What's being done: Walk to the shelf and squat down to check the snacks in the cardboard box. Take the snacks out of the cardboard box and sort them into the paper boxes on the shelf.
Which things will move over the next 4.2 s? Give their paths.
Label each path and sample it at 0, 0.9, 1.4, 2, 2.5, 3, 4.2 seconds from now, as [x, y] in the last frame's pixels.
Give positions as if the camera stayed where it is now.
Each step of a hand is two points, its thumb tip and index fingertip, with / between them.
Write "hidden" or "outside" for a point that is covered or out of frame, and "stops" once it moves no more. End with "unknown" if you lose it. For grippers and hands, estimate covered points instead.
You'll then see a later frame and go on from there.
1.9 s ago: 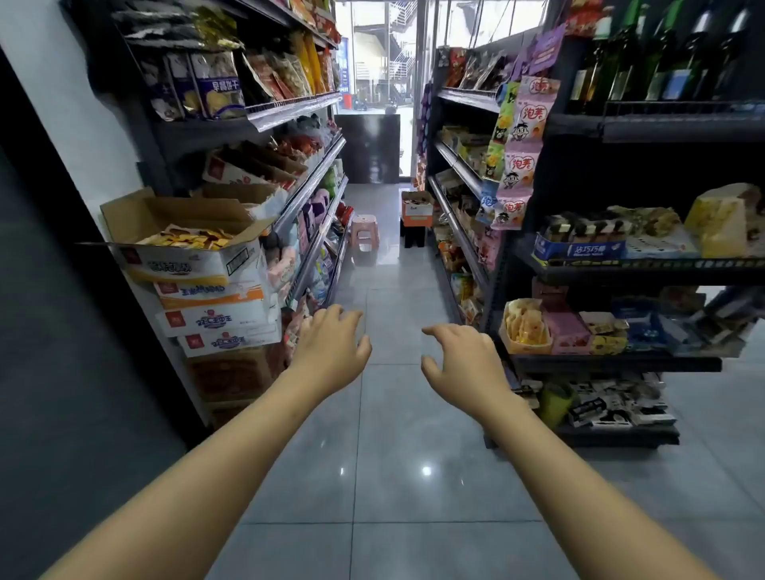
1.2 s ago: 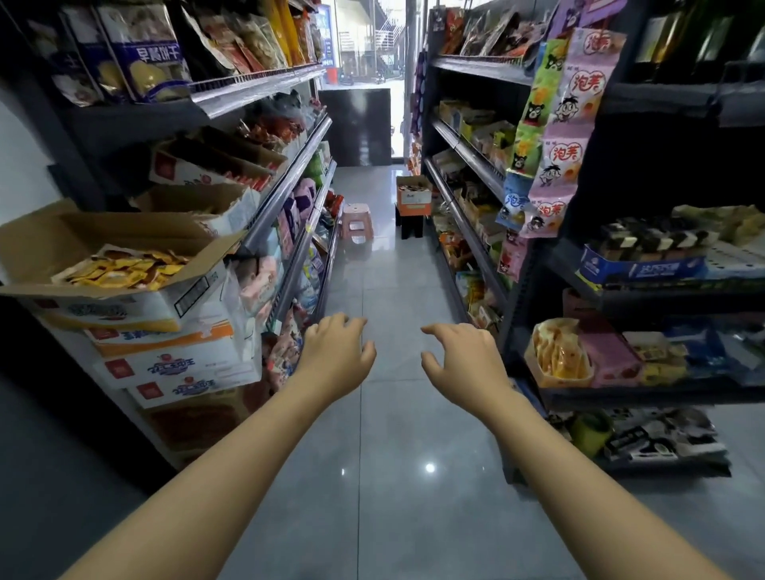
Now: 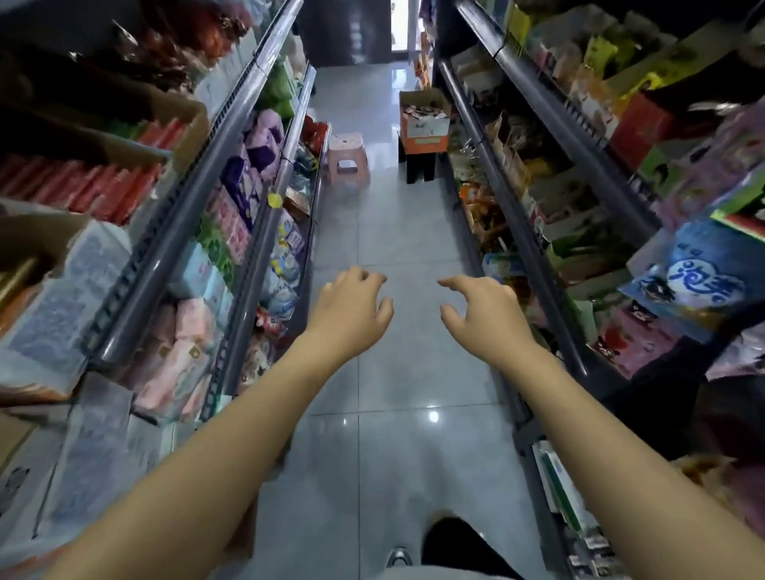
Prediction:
left hand: [386, 294]/[379, 273] [378, 111]/[373, 110] [360, 63]/[358, 64] [366, 32]/[365, 36] [359, 23]/[361, 26] [379, 17]/[383, 21] [429, 34]/[433, 40]
right hand: [443, 300]/[440, 275] [403, 106]/[399, 99] [379, 65]/[378, 60] [383, 38]/[381, 36] [375, 28]/[374, 27] [386, 25]/[389, 26] [430, 38]/[436, 40]

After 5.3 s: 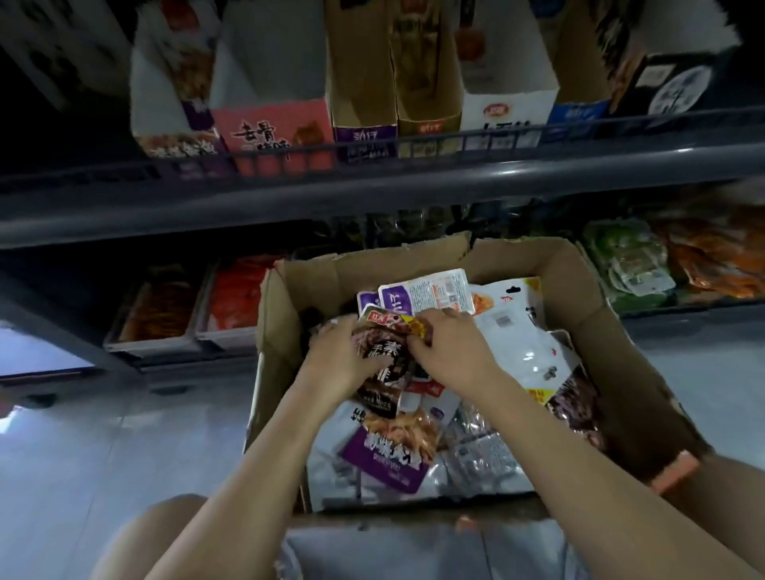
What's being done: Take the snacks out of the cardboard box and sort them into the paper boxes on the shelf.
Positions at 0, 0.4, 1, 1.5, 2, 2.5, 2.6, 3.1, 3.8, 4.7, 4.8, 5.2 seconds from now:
dark brown vegetarian steak packet: [385, 349] [399, 402] [401, 382] [373, 353] [328, 366] [351, 340] [367, 337] [403, 343] [344, 317] [338, 218] [338, 196] [336, 70]
pink and white pork trotter packet: hidden hidden hidden hidden [387, 336] [416, 293] [436, 288] [413, 311] [381, 321] [389, 238] [397, 218] [404, 104]
white spicy gluten strip packet: [520, 349] [520, 349] [520, 349] [520, 349] [520, 349] [520, 349] [520, 349] [520, 349] [485, 365] [439, 230] [464, 215] [563, 11]
white spicy gluten strip packet: hidden hidden hidden hidden hidden hidden hidden hidden hidden [513, 368] [525, 357] [525, 357]
left hand: [391, 358]/[364, 324] [400, 398]/[379, 383] [403, 387]/[386, 357] [370, 325]/[364, 317] [328, 324]/[319, 315] [336, 299]/[333, 304] [348, 294]/[349, 300] [387, 271]/[425, 296] [372, 321]/[375, 307] [391, 228]/[404, 203] [393, 209]/[404, 189] [384, 93]/[395, 84]
right hand: [409, 334]/[414, 316] [414, 396]/[421, 376] [409, 352]/[414, 323] [396, 329]/[395, 316] [397, 315]/[397, 301] [447, 275]/[442, 276] [465, 267]/[458, 269] [427, 348]/[410, 334] [452, 365]/[471, 316] [419, 205]/[450, 156] [438, 180]/[487, 130] outside

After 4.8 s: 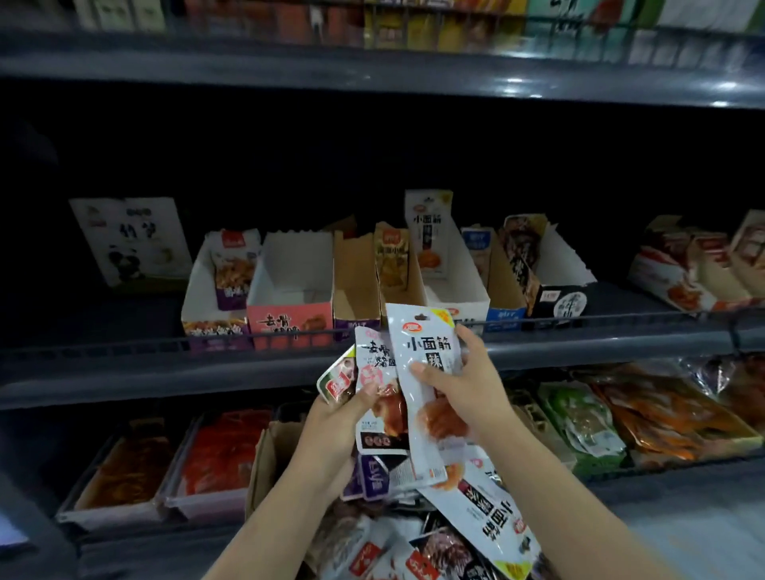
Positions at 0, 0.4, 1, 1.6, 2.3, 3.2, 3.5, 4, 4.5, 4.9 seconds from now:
dark brown vegetarian steak packet: [341, 378] [343, 298] [356, 278] [366, 274] [365, 268] [328, 312] [267, 339] [276, 328] stops
pink and white pork trotter packet: [381, 392] [385, 315] [394, 293] [401, 291] [400, 289] [388, 280] [321, 233] [305, 255] stops
white spicy gluten strip packet: [430, 389] [482, 263] [437, 239] [429, 236] [429, 233] [431, 222] stops
left hand: [379, 386]/[387, 371] [373, 305]/[381, 300] [386, 280]/[384, 269] [395, 275]/[399, 271] [392, 275]/[398, 272] [329, 289]/[329, 286] [246, 314]/[248, 309] [263, 302]/[267, 294] [265, 303]/[269, 301] [265, 305]/[269, 302]
right hand: [411, 364]/[442, 330] [481, 228]/[489, 226] [436, 224]/[447, 217] [443, 207]/[446, 199] [441, 210]/[459, 189] [393, 249]/[397, 244] [329, 205]/[336, 191] [292, 229]/[295, 225] [300, 225]/[302, 216] [300, 219]/[294, 222]

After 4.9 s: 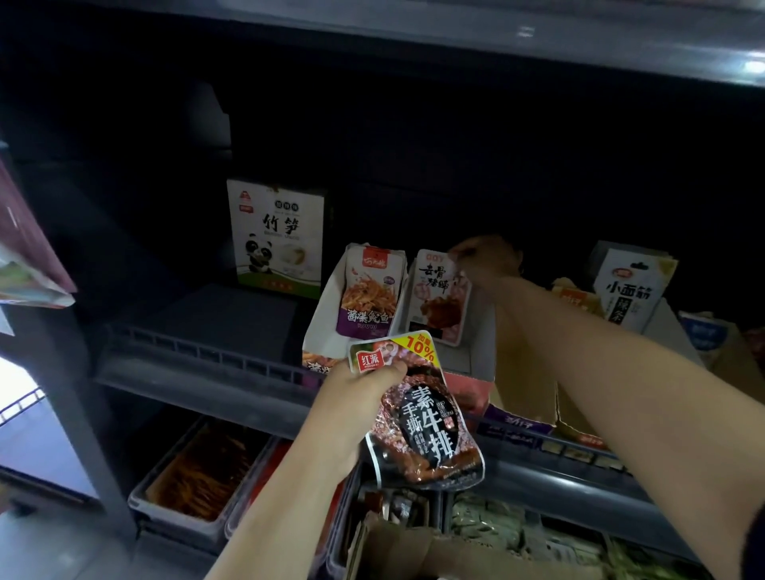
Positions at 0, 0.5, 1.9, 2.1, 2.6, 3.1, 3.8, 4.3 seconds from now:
dark brown vegetarian steak packet: [417, 413] [417, 412] [668, 478] [757, 497] outside outside outside outside
left hand: [409, 368]/[417, 369] [408, 366]/[418, 362] [674, 537]/[668, 516] outside/[723, 554] outside outside outside outside
right hand: [455, 252]/[445, 252] [445, 253]/[448, 243] [715, 527]/[719, 504] outside outside outside outside outside

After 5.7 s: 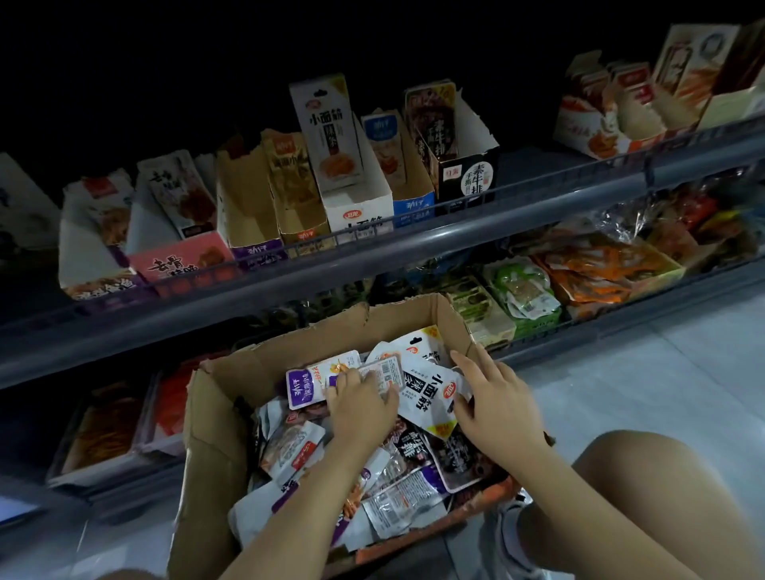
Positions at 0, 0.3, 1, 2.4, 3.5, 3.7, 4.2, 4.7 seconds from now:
white spicy gluten strip packet: [421, 389] [421, 389] [428, 408] [448, 435] [340, 338] [345, 339] [277, 338] [305, 356]
purple and white fish snack packet: [377, 377] [367, 369] [411, 394] [399, 375] [300, 347] [305, 349] [339, 350] [376, 326]
purple and white fish snack packet: hidden hidden hidden [416, 429] [329, 364] [334, 366] [359, 381] [366, 369]
bunch of assorted snack packets: hidden hidden [392, 425] [376, 411] [294, 400] [301, 403] [329, 409] [326, 398]
left hand: [391, 378]/[374, 368] [379, 371]/[335, 358] [428, 396]/[379, 360] [406, 396]/[385, 345] [292, 357]/[288, 346] [293, 359]/[305, 345] [310, 344]/[322, 343] [307, 341]/[296, 334]
right hand: [453, 393]/[453, 352] [457, 407]/[458, 368] [458, 405]/[459, 363] [448, 388]/[455, 351] [314, 341]/[337, 306] [316, 349]/[336, 303] [330, 338]/[338, 344] [373, 319]/[378, 315]

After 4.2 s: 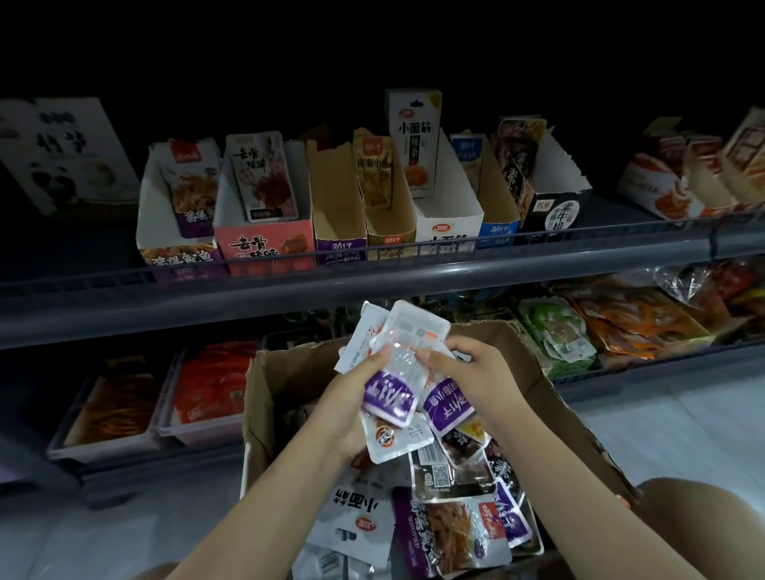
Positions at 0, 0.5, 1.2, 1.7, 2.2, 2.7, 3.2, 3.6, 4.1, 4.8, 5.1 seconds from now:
white spicy gluten strip packet: [373, 341] [395, 365] [375, 370] [379, 372] [381, 375] [383, 377] [378, 384] [376, 384] [374, 374] [375, 370] [372, 364]
purple and white fish snack packet: [404, 362] [442, 344] [433, 344] [432, 341] [435, 354] [457, 324] [457, 299] [432, 306] [406, 339] [437, 344] [414, 329]
purple and white fish snack packet: [447, 401] [449, 388] [435, 386] [449, 366] [417, 330] [421, 357] [406, 364] [405, 364] [406, 381] [411, 346] [429, 372]
bunch of assorted snack packets: [412, 425] [404, 413] [392, 418] [391, 416] [390, 423] [392, 425] [393, 431] [394, 432] [398, 430] [400, 423] [403, 417]
left hand: [403, 353]/[406, 354] [393, 349]/[375, 339] [366, 341]/[339, 326] [366, 342]/[339, 322] [370, 339]/[343, 321] [375, 341]/[349, 323] [378, 352]/[349, 332] [378, 352]/[347, 330] [374, 349]/[346, 333] [370, 344]/[340, 329] [364, 341]/[332, 331]
right hand: [419, 350]/[427, 358] [463, 338]/[464, 334] [454, 343]/[458, 337] [450, 341]/[488, 296] [415, 375]/[439, 343] [438, 354]/[495, 288] [453, 335]/[485, 270] [442, 332]/[438, 313] [398, 359]/[402, 345] [425, 367]/[416, 304] [417, 329]/[437, 320]

